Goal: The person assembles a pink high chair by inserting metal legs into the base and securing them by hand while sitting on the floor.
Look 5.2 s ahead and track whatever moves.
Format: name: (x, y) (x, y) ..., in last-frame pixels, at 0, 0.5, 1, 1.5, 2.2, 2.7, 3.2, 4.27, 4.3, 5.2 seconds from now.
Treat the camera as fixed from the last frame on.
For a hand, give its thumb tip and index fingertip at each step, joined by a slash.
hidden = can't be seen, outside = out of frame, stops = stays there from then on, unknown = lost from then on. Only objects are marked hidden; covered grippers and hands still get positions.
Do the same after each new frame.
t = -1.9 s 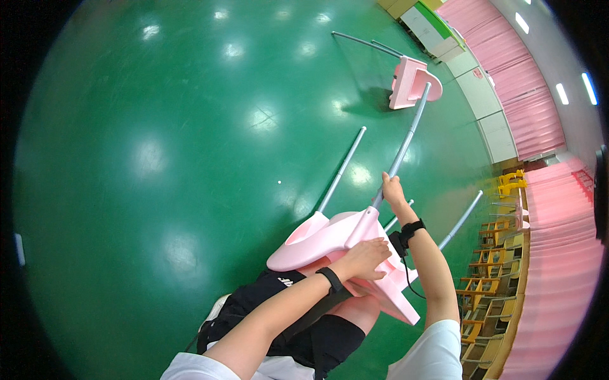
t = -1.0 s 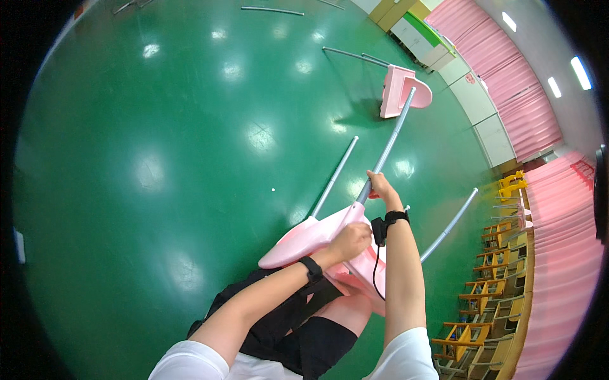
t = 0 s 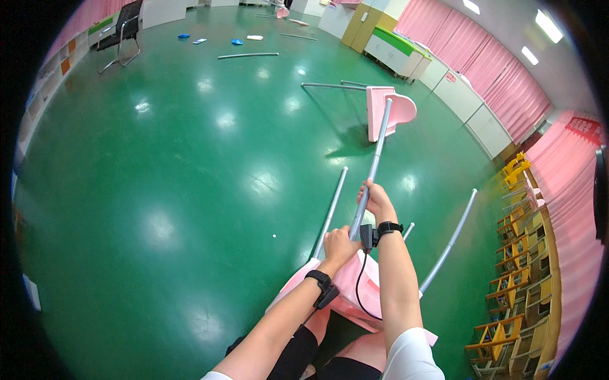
left hand: (360, 236)/(346, 231) (335, 215)/(343, 223) (341, 231)/(342, 237) (337, 231)/(339, 237) (348, 229)/(346, 236) (334, 229)/(338, 236) stops
right hand: (367, 174)/(361, 180) (363, 186)/(358, 193) (361, 181)/(358, 192) (358, 180)/(360, 194) (358, 185)/(367, 191) (344, 232)/(349, 226) (346, 231)/(353, 228) (347, 231)/(352, 229) (347, 232)/(351, 229) (358, 192)/(360, 196)

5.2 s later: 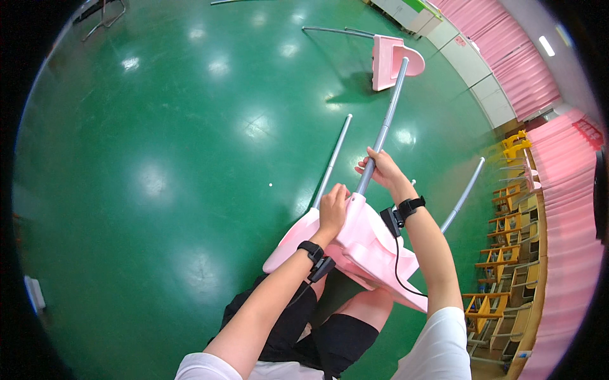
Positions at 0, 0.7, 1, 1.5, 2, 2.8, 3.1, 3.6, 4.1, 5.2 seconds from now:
pink high chair with four legs: (358, 242) (364, 240) (367, 243) (353, 244) (344, 237) (350, 230) (341, 235) (360, 245) (444, 311) (570, 204)
gray metal chair leg: (385, 126) (383, 125) (385, 128) (371, 122) (364, 116) (396, 113) (395, 92) (433, 60) (519, 126) (590, 219)
left hand: (344, 188)/(346, 195) (338, 188)/(340, 195) (318, 199)/(319, 199) (255, 259)/(256, 248) (260, 275)/(259, 256) (192, 294)/(190, 286) (161, 291)/(169, 298) (189, 319)/(193, 315) (219, 299)/(243, 292) (541, 128)/(527, 138)
right hand: (368, 147)/(369, 152) (458, 197)/(451, 190) (433, 302)/(428, 301) (400, 301)/(401, 295) (387, 302)/(414, 271) (372, 267)/(382, 232) (380, 262)/(393, 218) (471, 270)/(457, 209) (566, 322)/(544, 288) (586, 274)/(580, 262)

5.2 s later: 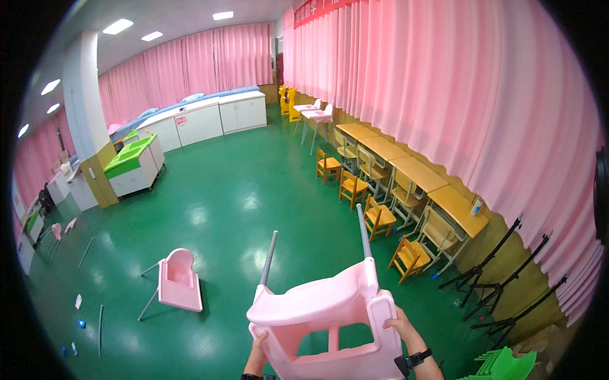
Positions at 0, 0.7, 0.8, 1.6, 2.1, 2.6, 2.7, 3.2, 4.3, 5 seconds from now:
pink high chair with four legs: (324, 318) (301, 225) (299, 215) (292, 153) (284, 136) (284, 122) (283, 121) (280, 114) (282, 113) (279, 119)
gray metal chair leg: (364, 231) (328, 167) (321, 160) (310, 121) (295, 113) (295, 103) (294, 104) (287, 101) (291, 105) (290, 113)
left hand: (263, 334)/(268, 328) (256, 238)/(258, 238) (256, 227)/(257, 228) (264, 159)/(264, 161) (261, 139)/(262, 143) (265, 126)/(266, 129) (266, 124)/(267, 127) (266, 115)/(266, 118) (269, 111)/(270, 114) (269, 117)/(270, 122)
right hand: (384, 326)/(379, 306) (348, 228)/(344, 218) (343, 220)/(338, 211) (319, 152)/(318, 150) (306, 136)/(305, 135) (301, 121)/(302, 123) (300, 118)/(301, 120) (295, 110)/(295, 113) (290, 112)/(290, 115) (290, 115)/(289, 119)

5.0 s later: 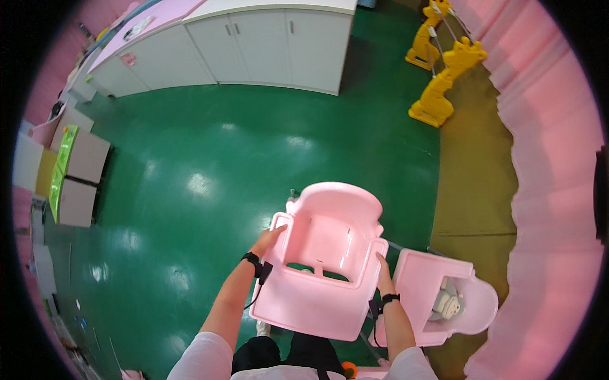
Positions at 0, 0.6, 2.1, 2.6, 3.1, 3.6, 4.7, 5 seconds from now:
pink high chair with four legs: (324, 258) (305, 254) hidden hidden hidden hidden hidden hidden
left hand: (288, 228)/(284, 238) (261, 270)/(258, 269) outside (167, 368)/(173, 367) (138, 369)/(143, 370) (149, 368)/(153, 368) (124, 369)/(129, 371) (124, 366)/(128, 373)
right hand: (381, 257)/(371, 257) (387, 256)/(394, 256) (143, 315)/(144, 314) (132, 290)/(134, 289) (116, 293)/(118, 293) (96, 308)/(97, 308) (79, 331)/(80, 331) (78, 327)/(78, 325)

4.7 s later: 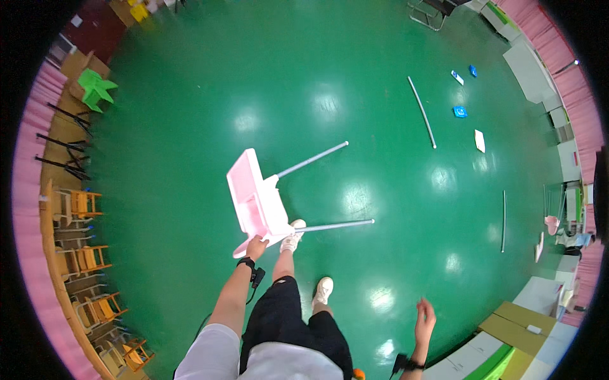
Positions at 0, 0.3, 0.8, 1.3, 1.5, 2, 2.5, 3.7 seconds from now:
pink high chair with two legs: (259, 204) (266, 207) (267, 204) (266, 207) (265, 207) (267, 212) (279, 207) (392, 288)
left hand: (264, 242)/(255, 237) (279, 221)/(258, 213) (274, 215)/(251, 205) (270, 212)/(246, 200) (266, 208)/(242, 192) (272, 204)/(249, 191) (275, 201)/(250, 189) (358, 233)/(358, 224)
right hand: (415, 320)/(415, 314) (387, 371)/(388, 369) (378, 359)/(377, 355) (372, 360)/(372, 358) (373, 352)/(373, 350) (303, 270)/(306, 266) (297, 225)/(304, 231) (336, 254)/(342, 251)

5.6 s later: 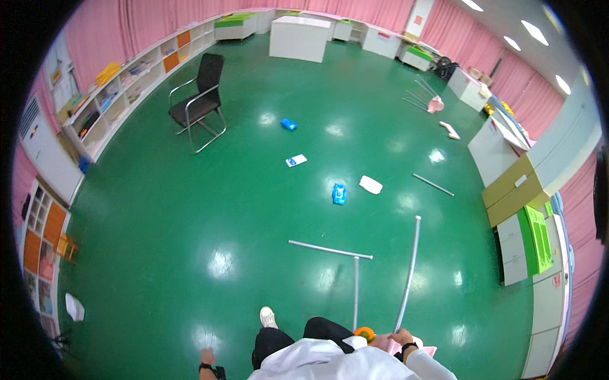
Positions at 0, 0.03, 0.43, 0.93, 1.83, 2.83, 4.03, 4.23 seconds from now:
pink high chair with two legs: (392, 346) (389, 344) (373, 336) (365, 330) (334, 292) (320, 303) (331, 228) (312, 212)
left hand: (214, 351)/(213, 351) (207, 342)/(206, 341) (217, 268)/(216, 272) (221, 250)/(218, 250) (351, 253)/(345, 251) (361, 286)/(356, 284) (312, 228)/(302, 225) (297, 212)/(290, 219)
right hand: (387, 338)/(396, 334) (383, 337)/(393, 334) (355, 334)/(362, 330) (329, 306)/(329, 309) (288, 266)/(290, 268) (273, 266)/(272, 269) (313, 233)/(328, 239) (294, 220)/(310, 222)

